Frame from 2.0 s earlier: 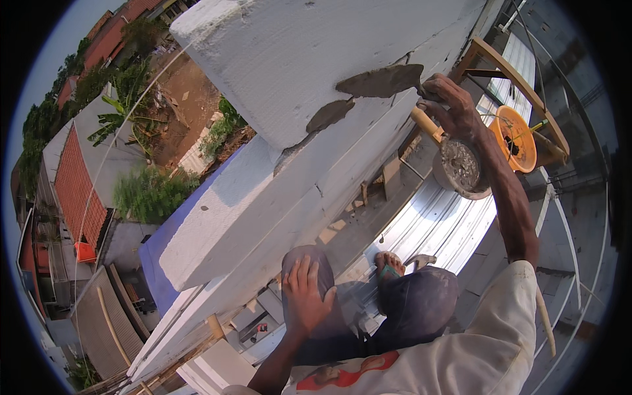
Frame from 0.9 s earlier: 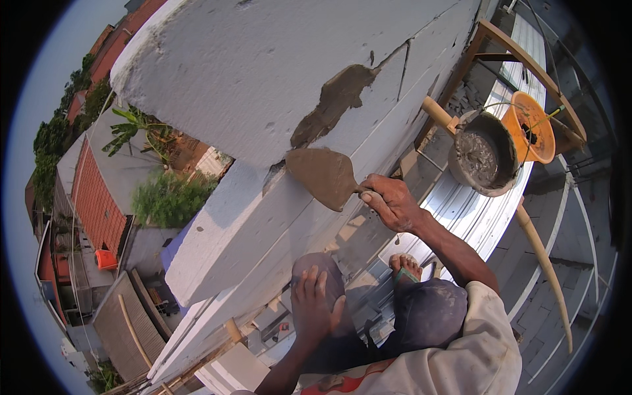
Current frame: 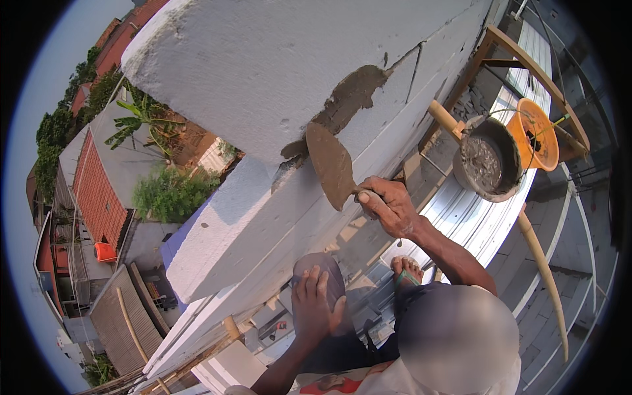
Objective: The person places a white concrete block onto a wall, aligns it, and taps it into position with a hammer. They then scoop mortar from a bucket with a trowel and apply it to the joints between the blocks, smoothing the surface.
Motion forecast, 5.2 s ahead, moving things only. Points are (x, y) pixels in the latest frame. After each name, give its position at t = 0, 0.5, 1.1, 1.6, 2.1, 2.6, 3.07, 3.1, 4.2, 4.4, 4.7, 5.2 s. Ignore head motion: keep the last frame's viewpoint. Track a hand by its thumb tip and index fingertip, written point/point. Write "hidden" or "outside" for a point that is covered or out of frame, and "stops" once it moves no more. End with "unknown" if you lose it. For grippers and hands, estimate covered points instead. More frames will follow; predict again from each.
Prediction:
pointed mortar trowel: (336, 174) (382, 110) (509, 162) (480, 171) (487, 174) (496, 176) (458, 115) (451, 109) (418, 93) (391, 94) (403, 109) (378, 133)
left hand: (341, 301)/(326, 274) (343, 301)/(328, 274) (340, 299)/(326, 273) (340, 299)/(327, 273) (341, 298)/(328, 273) (344, 298)/(331, 272) (348, 290)/(335, 265) (348, 290)/(335, 265) (348, 285)/(334, 260) (344, 286)/(329, 263) (339, 292)/(326, 269) (336, 299)/(324, 275)
right hand: (361, 197)/(358, 201) (393, 142)/(390, 146) (515, 195)/(524, 189) (498, 178)/(498, 179) (493, 200)/(495, 195) (489, 198)/(493, 194) (443, 159)/(440, 161) (437, 155)/(434, 157) (394, 122)/(402, 132) (364, 136)/(376, 142) (378, 152)/(385, 155) (365, 176)/(371, 170)

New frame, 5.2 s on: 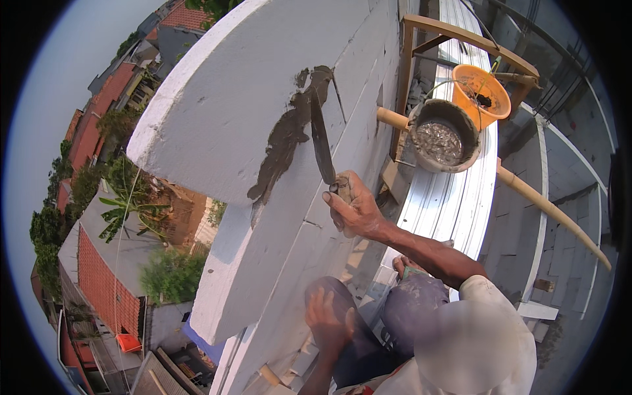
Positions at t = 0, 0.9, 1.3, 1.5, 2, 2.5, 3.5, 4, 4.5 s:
pointed mortar trowel: (325, 158) (361, 151) (457, 134) (450, 144) (445, 148) (428, 127) (368, 26) (356, 150) (339, 112)
right hand: (326, 195)/(331, 189) (371, 174)/(376, 174) (477, 146)/(480, 141) (471, 144)/(472, 142) (462, 161)/(468, 154) (441, 147)/(445, 134) (392, 30)/(390, 13) (366, 160)/(356, 177) (353, 125)/(341, 145)

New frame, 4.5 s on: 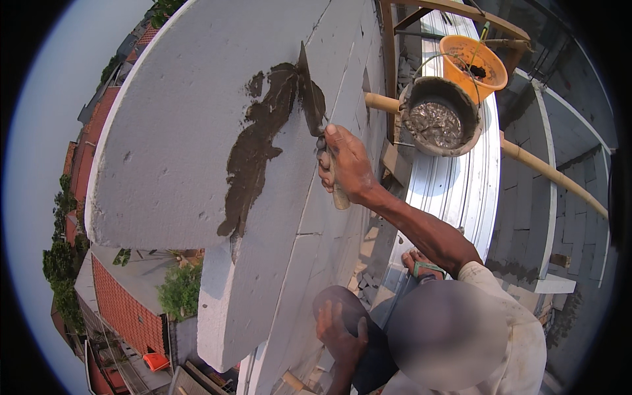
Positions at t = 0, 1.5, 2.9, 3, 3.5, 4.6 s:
pointed mortar trowel: (315, 111) (323, 110) (476, 162) (479, 163) (485, 55) (454, 118)
dark mortar bucket: (440, 117) (440, 117) (440, 117) (440, 117) (440, 117) (437, 208)
left hand: (363, 321)/(339, 306) (363, 321)/(339, 307) (367, 306)/(345, 292) (368, 307)/(347, 292) (392, 356)/(368, 335) outside
right hand: (334, 123)/(324, 148) (339, 122)/(328, 145) (455, 176)/(462, 176) (458, 171)/(464, 172) (480, 93)/(487, 79) (464, 157)/(471, 154)

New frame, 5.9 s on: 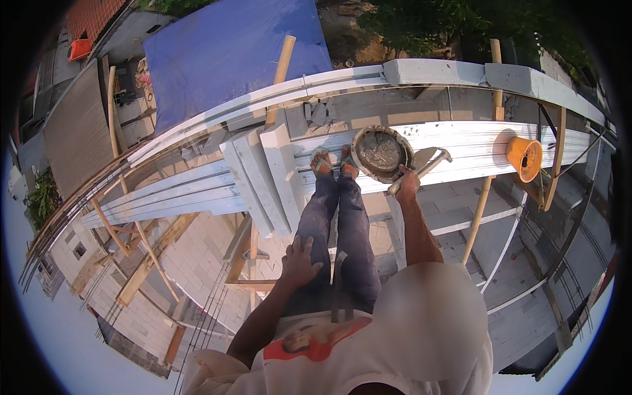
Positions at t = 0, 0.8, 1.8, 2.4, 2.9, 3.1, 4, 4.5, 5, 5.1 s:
pointed mortar trowel: (419, 164) (408, 167) (398, 160) (415, 165) (389, 103) (395, 106) (364, 167) (365, 166) (369, 128) (378, 107)
dark mortar bucket: (381, 154) (380, 157) (375, 158) (368, 162) stops
left hand: (321, 266)/(309, 237) (264, 248)/(233, 225) (232, 238)/(216, 218) (237, 233)/(226, 221) stops
right hand: (401, 165)/(402, 168) (395, 171)/(391, 172) (379, 171)/(385, 169) (394, 184)/(403, 185) (379, 132)/(388, 125) (386, 129)/(395, 124) (351, 187)/(358, 185) (355, 176)/(357, 179) (359, 155)/(361, 151) (369, 137)/(377, 131)

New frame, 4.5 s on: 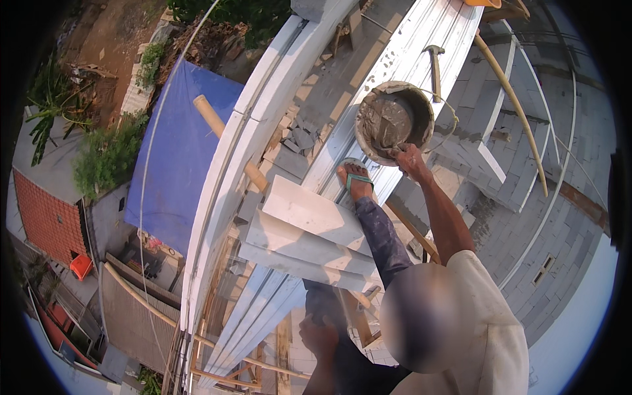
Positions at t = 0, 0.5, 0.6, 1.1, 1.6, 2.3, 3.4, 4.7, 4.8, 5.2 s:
pointed mortar trowel: (389, 132) (354, 89) (339, 59) (258, 107) (397, 142) (386, 144) (233, 207) (293, 187) (255, 199) (244, 143)
right hand: (392, 152)/(395, 153) (376, 126)/(374, 120) (366, 97)/(366, 83) (297, 117)/(287, 105) (391, 163)/(396, 162) (395, 174)/(392, 175) (278, 207)/(268, 198) (325, 209)/(320, 198) (298, 206)/(289, 192) (287, 153)/(272, 137)

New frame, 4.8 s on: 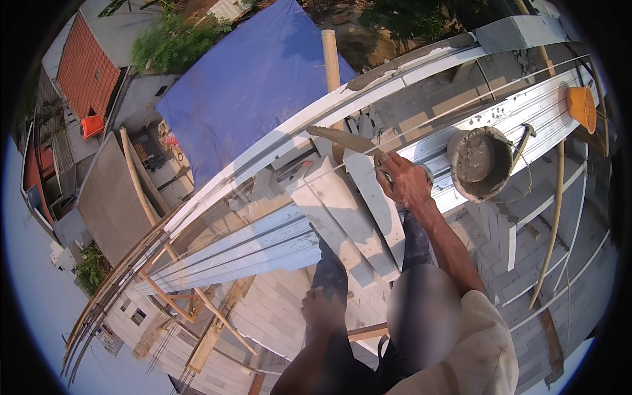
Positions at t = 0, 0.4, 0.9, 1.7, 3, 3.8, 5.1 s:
pointed mortar trowel: (352, 143) (377, 91) (328, 165) (471, 174) (433, 83) (474, 166) (377, 105)
right hand: (387, 174)/(386, 158) (408, 125)/(404, 104) (354, 195)/(357, 183) (464, 192)/(463, 201) (429, 112)/(436, 104) (468, 178)/(469, 183) (388, 138)/(392, 123)

